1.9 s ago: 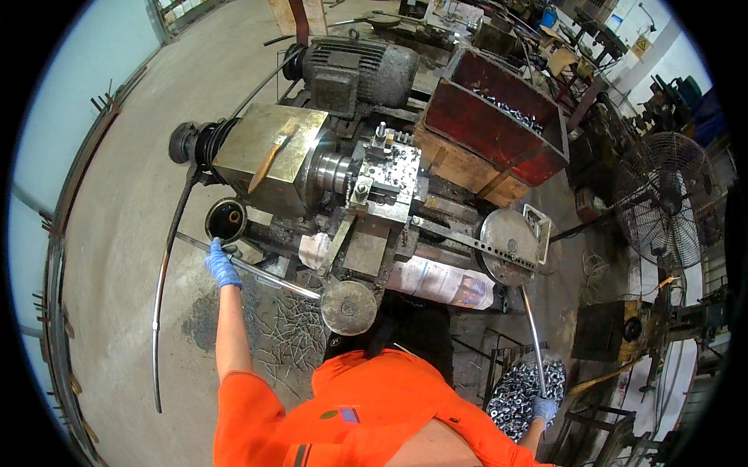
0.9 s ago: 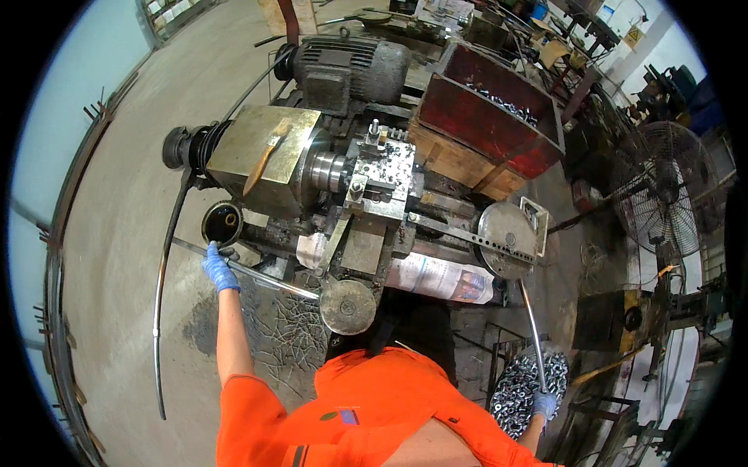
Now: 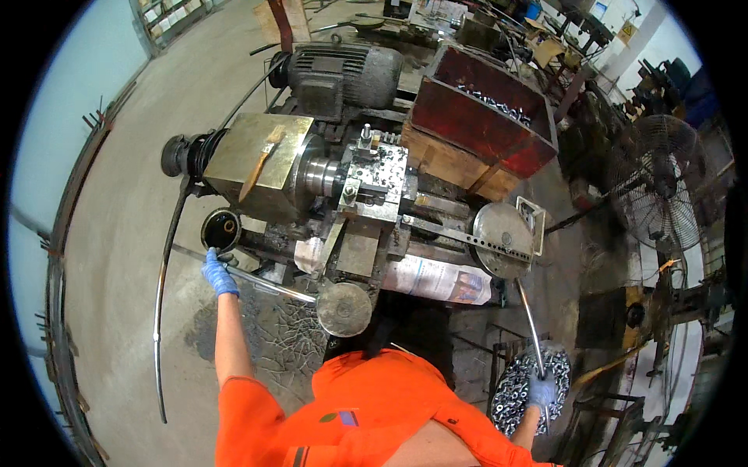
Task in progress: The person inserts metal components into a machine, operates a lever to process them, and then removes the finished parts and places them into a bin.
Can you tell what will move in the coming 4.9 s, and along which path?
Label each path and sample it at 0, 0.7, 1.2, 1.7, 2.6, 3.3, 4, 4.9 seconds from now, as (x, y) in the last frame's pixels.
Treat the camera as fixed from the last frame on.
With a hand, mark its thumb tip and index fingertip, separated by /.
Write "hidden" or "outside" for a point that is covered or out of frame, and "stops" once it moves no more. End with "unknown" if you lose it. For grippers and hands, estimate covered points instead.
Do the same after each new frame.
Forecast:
long bent steel clamping lever: (161, 278) (161, 278) (161, 278) (161, 278) (176, 284) (182, 282) (173, 266) (179, 285)
steel feed lever on large disc: (533, 327) (569, 274) (574, 277) stops
small steel fitting: (342, 182) (342, 182) (342, 182) (342, 182) (337, 174) (428, 119) hidden hidden
left hand: (210, 248)/(218, 250) (214, 249)/(223, 251) (260, 278)/(254, 274) (269, 280)/(261, 278) (173, 289)/(176, 303) (192, 282)/(191, 284) (180, 271)/(185, 270) (191, 280)/(192, 281)
right hand: (534, 373)/(546, 374) (572, 278)/(584, 272) (530, 306)/(540, 306) (526, 295)/(532, 297) (310, 200)/(331, 187) (401, 135)/(410, 134) (583, 306)/(581, 318) (543, 340)/(543, 343)

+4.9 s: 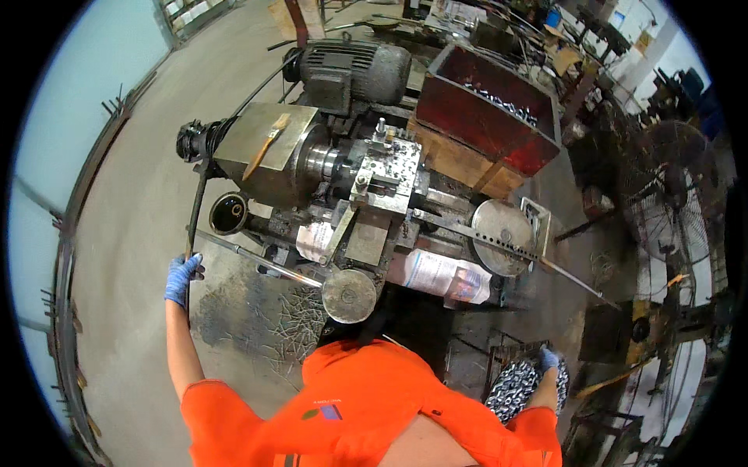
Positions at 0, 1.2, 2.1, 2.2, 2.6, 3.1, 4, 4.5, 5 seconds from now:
long bent steel clamping lever: (188, 259) (196, 273) (193, 286) (195, 282) (163, 260) stops
wooden-handled brush: (265, 146) (265, 146) (265, 146) (265, 146) (265, 146) (265, 146) (276, 145) (267, 129) (339, 183)
small steel fitting: (545, 349) (351, 162) (344, 164) (345, 163) (350, 157) (344, 162) stops
left hand: (200, 256)/(201, 257) (200, 284)/(192, 282) (196, 302)/(190, 308) (194, 303)/(188, 307) (154, 280)/(151, 278) (156, 278)/(155, 277) (273, 164)/(267, 144) (285, 119)/(277, 125) (346, 183)/(341, 178)
right hand: (543, 347)/(542, 349) (339, 193)/(356, 177) (318, 149)/(340, 151) (321, 151)/(341, 151) (331, 154)/(347, 153) (328, 158)/(343, 159) (445, 273)/(450, 269) (428, 287)/(434, 281) (446, 296)/(450, 293)

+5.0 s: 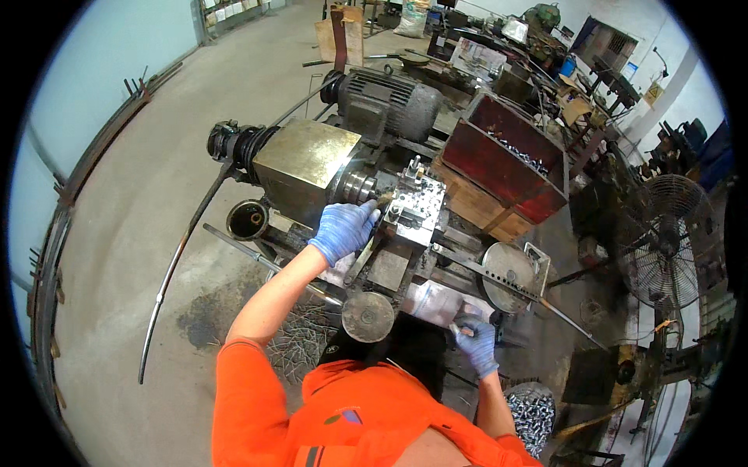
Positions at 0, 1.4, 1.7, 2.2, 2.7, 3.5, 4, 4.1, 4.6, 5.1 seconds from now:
steel feed lever on large disc: (575, 326) (569, 323) (560, 342) (554, 355) (544, 358) (539, 364) stops
wooden-handled brush: (369, 211) (319, 163) stops
left hand: (377, 212)/(371, 207) (239, 280)/(237, 283) (274, 286)/(270, 283) (269, 272)/(266, 269) (220, 241)/(225, 243) (236, 233)/(235, 234) stops
right hand: (453, 327)/(457, 324) (560, 327)/(576, 316) (551, 347)/(567, 342) (548, 359)/(558, 361) (548, 397)/(555, 400) (540, 411)/(547, 415) (541, 413)/(547, 415) (540, 414)/(547, 415) (541, 413)/(547, 410) (538, 414)/(544, 418)

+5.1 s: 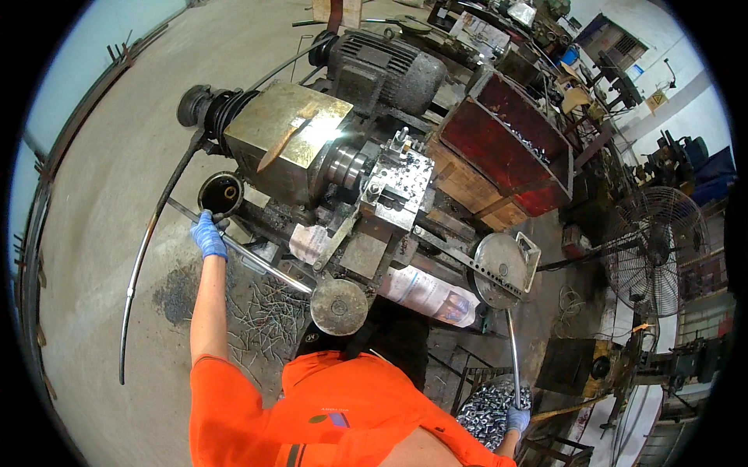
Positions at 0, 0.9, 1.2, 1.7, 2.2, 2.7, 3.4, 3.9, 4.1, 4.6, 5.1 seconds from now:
right hand: (513, 405)/(519, 409) (508, 408)/(516, 412) (509, 408)/(514, 412) (506, 410)/(515, 414) (504, 408)/(516, 412) (506, 411)/(512, 417) (505, 414)/(511, 419) stops

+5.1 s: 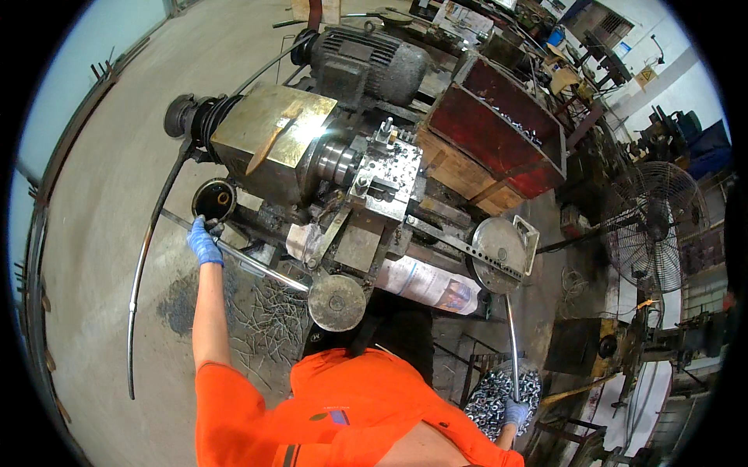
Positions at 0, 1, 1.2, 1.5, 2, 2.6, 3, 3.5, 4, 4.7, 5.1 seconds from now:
long bent steel clamping lever: (143, 257) (143, 257) (143, 257) (143, 257) (143, 257) (143, 257) (168, 260) (172, 238) (169, 232) (178, 199) (173, 213)
steel feed lever on large disc: (513, 344) (553, 277) stops
small steel fitting: (355, 170) (355, 170) (355, 170) (355, 170) (355, 170) (344, 165) (343, 166) (388, 135) hidden hidden hidden
left hand: (200, 215)/(204, 217) (204, 217)/(211, 220) (195, 237)/(205, 240) (248, 252)/(242, 253) (255, 259)/(247, 257) (127, 236)/(128, 236) (171, 262)/(167, 277) (177, 249)/(175, 250) (176, 238)/(176, 237) (188, 221)/(194, 227) (184, 224)/(190, 230)
right hand: (510, 399)/(516, 404) (543, 278)/(559, 274) (526, 293)/(544, 290) (504, 326)/(508, 329) (507, 311)/(511, 311) (321, 186)/(344, 173) (318, 186)/(341, 174) (365, 151)/(384, 148) (488, 205)/(504, 194) (501, 380)/(509, 384) (499, 379)/(507, 382)

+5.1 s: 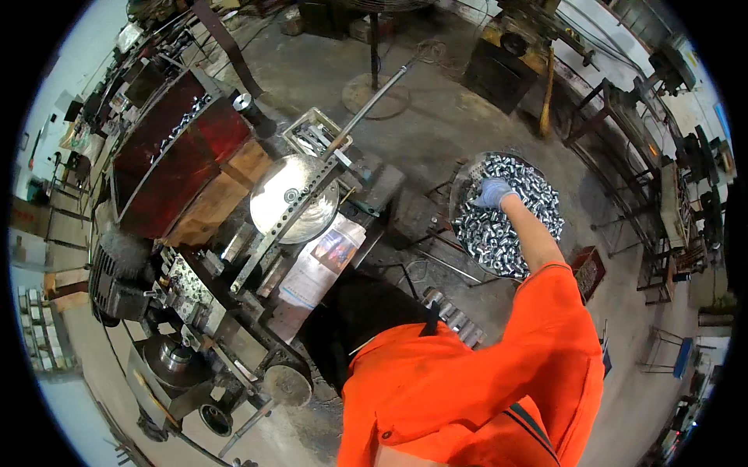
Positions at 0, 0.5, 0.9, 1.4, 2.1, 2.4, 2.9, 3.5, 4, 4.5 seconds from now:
long bent steel clamping lever: (216, 458) (220, 462) (227, 463) outside outside outside outside outside outside outside
small steel fitting: hidden (475, 175) (463, 181) (247, 349) (238, 369) (184, 363) (184, 337) (177, 345) stops
left hand: (228, 449)/(235, 444) (229, 452)/(237, 446) (238, 462)/(234, 464) (238, 350)/(262, 335) (235, 362)/(241, 351) (206, 434)/(204, 428) outside outside outside (174, 400)/(158, 399)
right hand: (474, 202)/(485, 191) (466, 200)/(477, 191) (452, 193)/(462, 186) (285, 361)/(261, 354) (265, 382)/(254, 368) (211, 374)/(202, 354) (200, 350)/(198, 328) (193, 363)/(190, 337) (180, 355)/(183, 331) (274, 264)/(277, 253)

